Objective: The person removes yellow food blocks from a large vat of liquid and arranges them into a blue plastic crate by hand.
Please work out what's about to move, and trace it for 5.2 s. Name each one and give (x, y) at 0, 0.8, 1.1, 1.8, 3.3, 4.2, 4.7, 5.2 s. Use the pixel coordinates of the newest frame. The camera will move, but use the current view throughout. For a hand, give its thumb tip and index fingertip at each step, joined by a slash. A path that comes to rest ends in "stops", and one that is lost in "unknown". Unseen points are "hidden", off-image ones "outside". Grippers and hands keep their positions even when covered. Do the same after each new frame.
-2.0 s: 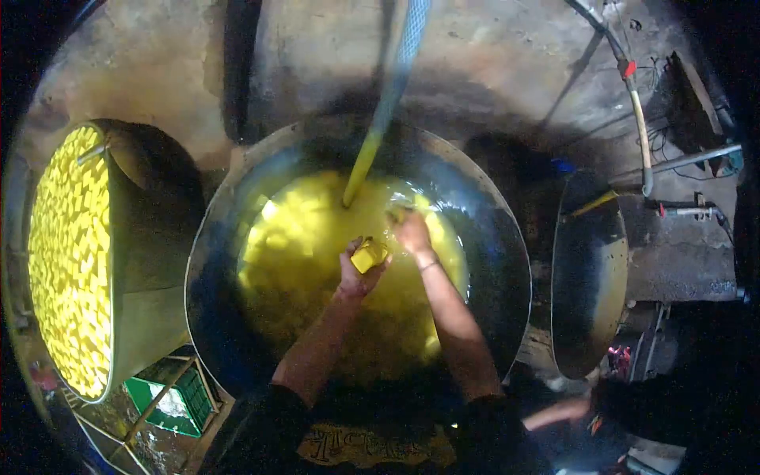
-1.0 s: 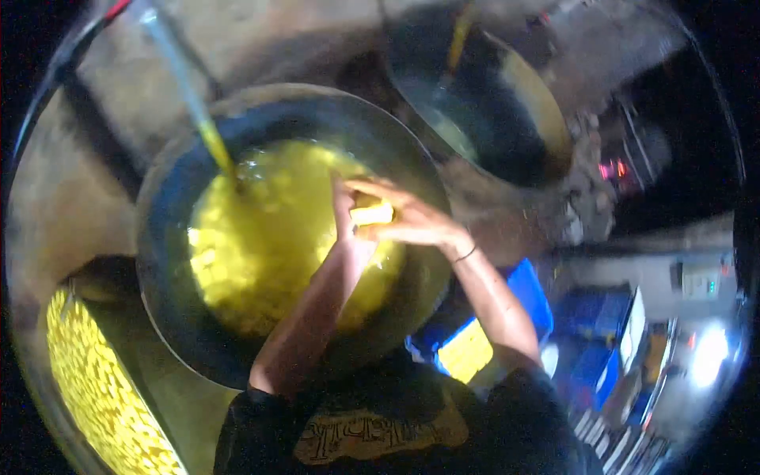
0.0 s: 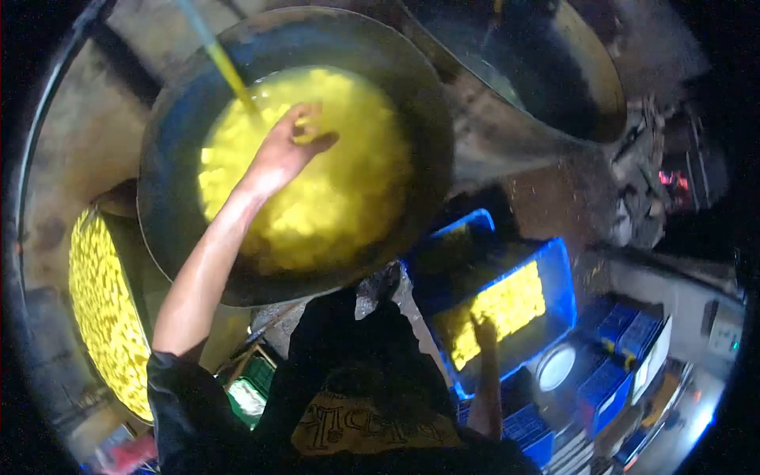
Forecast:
stack of yellow tofu blocks: hidden hidden hidden (284, 135) (478, 191) (448, 330) hidden hidden
left hand: (327, 142)/(321, 112) (296, 197)/(300, 183) (300, 194)/(298, 181) (267, 132)/(281, 122) (453, 109)/(497, 153) (364, 69)/(372, 63) (319, 220)/(313, 201) (303, 186)/(303, 173)
right hand: (469, 320)/(474, 319) (331, 164)/(337, 169) (299, 141)/(304, 125) (280, 130)/(281, 120) (463, 219)/(458, 149) (443, 324)/(453, 321) (335, 185)/(348, 169) (328, 150)/(333, 150)

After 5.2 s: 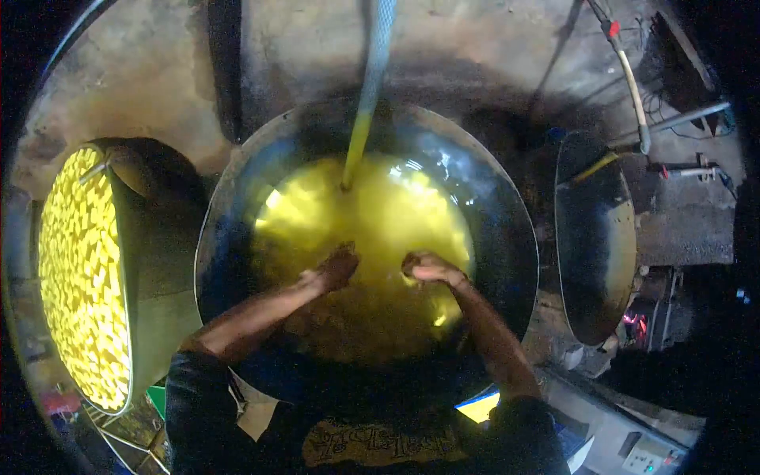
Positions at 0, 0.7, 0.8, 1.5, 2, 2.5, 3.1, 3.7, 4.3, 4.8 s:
stack of yellow tofu blocks: (411, 273) (376, 231) (375, 236) (360, 234) (367, 216) (519, 353) (435, 436) hidden hidden hidden
left hand: (354, 274)/(357, 259) (350, 221)/(357, 217) (357, 222)/(366, 220) (343, 222)/(357, 215) (352, 202)/(372, 187) (521, 299)/(537, 319) (532, 404)/(520, 392) (443, 300)/(437, 271) (351, 320)/(351, 308) (357, 257)/(356, 246)
right hand: (407, 271)/(405, 266) (379, 235)/(381, 222) (378, 245)/(379, 230) (382, 249)/(384, 245) (402, 261)/(398, 249) (501, 379)/(532, 329) (443, 429)/(442, 432) (457, 412)/(473, 408) (394, 292)/(394, 285) (361, 205)/(371, 193)

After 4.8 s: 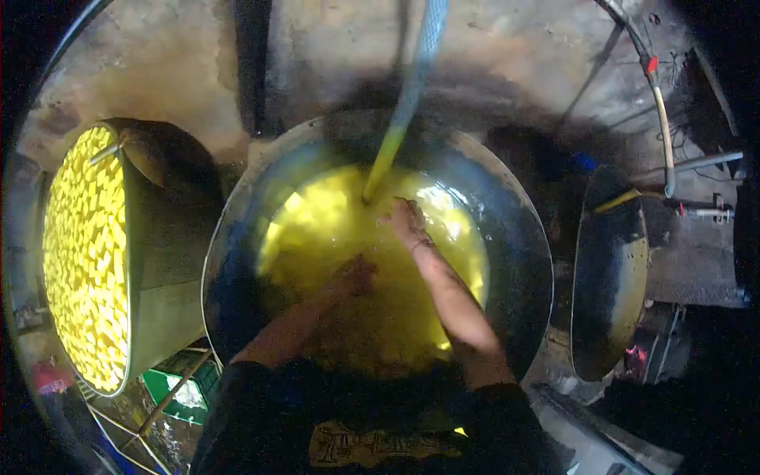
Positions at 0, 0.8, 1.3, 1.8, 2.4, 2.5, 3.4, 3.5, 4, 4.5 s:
stack of yellow tofu blocks: hidden (392, 259) (363, 238) (340, 230) (544, 430) (537, 465) (446, 422) hidden hidden hidden
left hand: (371, 271)/(371, 259) (383, 240)/(393, 240) (348, 220)/(367, 213) (324, 213)/(342, 201) (560, 394)/(559, 381) (562, 424)/(550, 415) (488, 328)/(489, 311) (424, 333)/(431, 322) (388, 345)/(390, 336) (424, 274)/(429, 269)
right hand: (380, 218)/(391, 207) (393, 268)/(399, 254) (392, 245)/(389, 236) (374, 277)/(368, 260) (528, 447)/(549, 415) (529, 472)/(542, 447) (440, 416)/(446, 414) (485, 420)/(492, 418) (420, 325)/(422, 320) (455, 260)/(461, 257)

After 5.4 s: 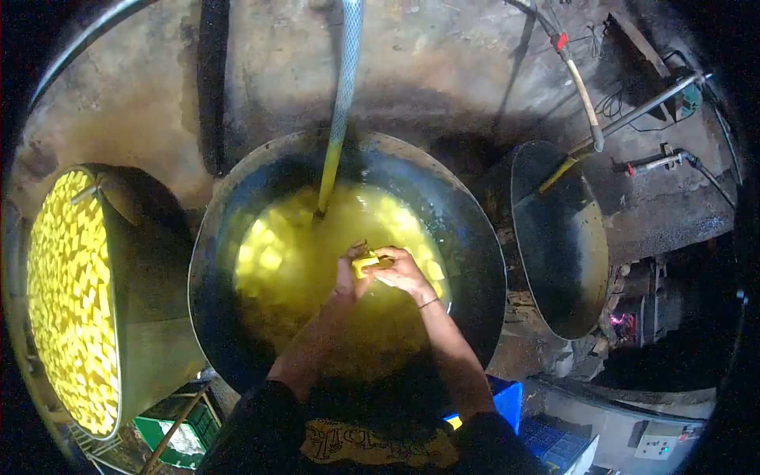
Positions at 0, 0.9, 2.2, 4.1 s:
stack of yellow tofu blocks: (367, 264) (342, 252) (434, 446) hidden
left hand: (358, 249)/(368, 244) (333, 238)/(345, 232) (524, 392)/(514, 386) (359, 263)/(360, 262)
right hand: (372, 267)/(373, 256) (389, 237)/(381, 226) (437, 434)/(445, 442) (380, 248)/(378, 243)

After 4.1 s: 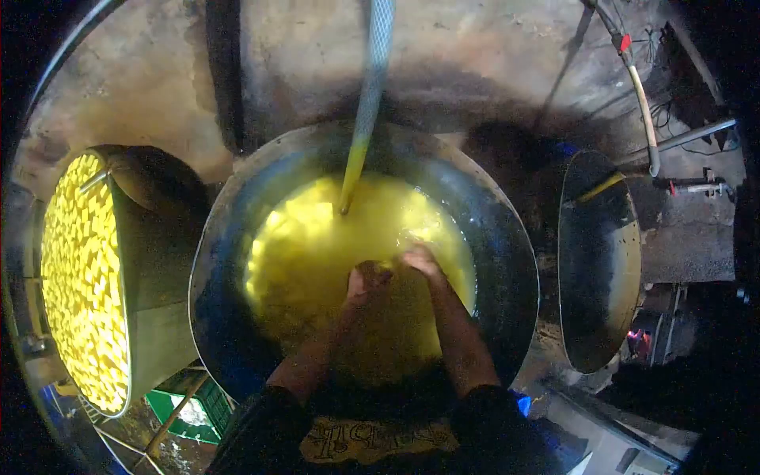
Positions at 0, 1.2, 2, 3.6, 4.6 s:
stack of yellow tofu blocks: (378, 271) (367, 261) (527, 418) hidden hidden
left hand: (382, 265)/(382, 263) (357, 243)/(369, 237) (546, 386)/(551, 390) (341, 366)/(341, 356) (350, 260)/(343, 246)
right hand: (406, 246)/(405, 240) (421, 244)/(424, 239) (511, 441)/(535, 401) (407, 346)/(403, 330) (390, 198)/(380, 197)

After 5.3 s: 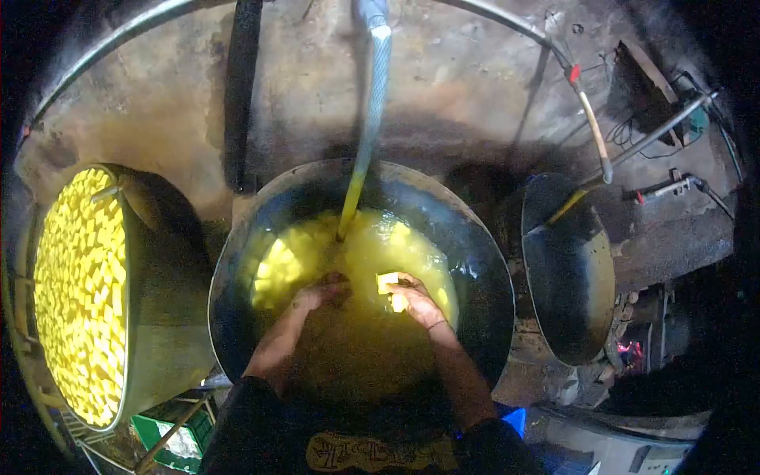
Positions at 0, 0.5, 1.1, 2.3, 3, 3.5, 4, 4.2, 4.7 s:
stack of yellow tofu blocks: (389, 286) (385, 279) (361, 307) (543, 443) (440, 470) hidden hidden hidden hidden
left hand: (340, 283)/(349, 278) (373, 260)/(387, 257) (338, 292)/(362, 287) (546, 401)/(538, 404) (521, 426)/(512, 417) (372, 352)/(371, 341) (350, 364)/(352, 359) (353, 346)/(355, 342) (336, 301)/(335, 298)
right hand: (391, 286)/(390, 276) (386, 283)/(390, 272) (346, 269)/(344, 254) (534, 450)/(542, 429) (438, 455)/(447, 460) (501, 401)/(510, 395) (392, 330)/(396, 329) (389, 322)/(390, 320) (316, 254)/(313, 246)

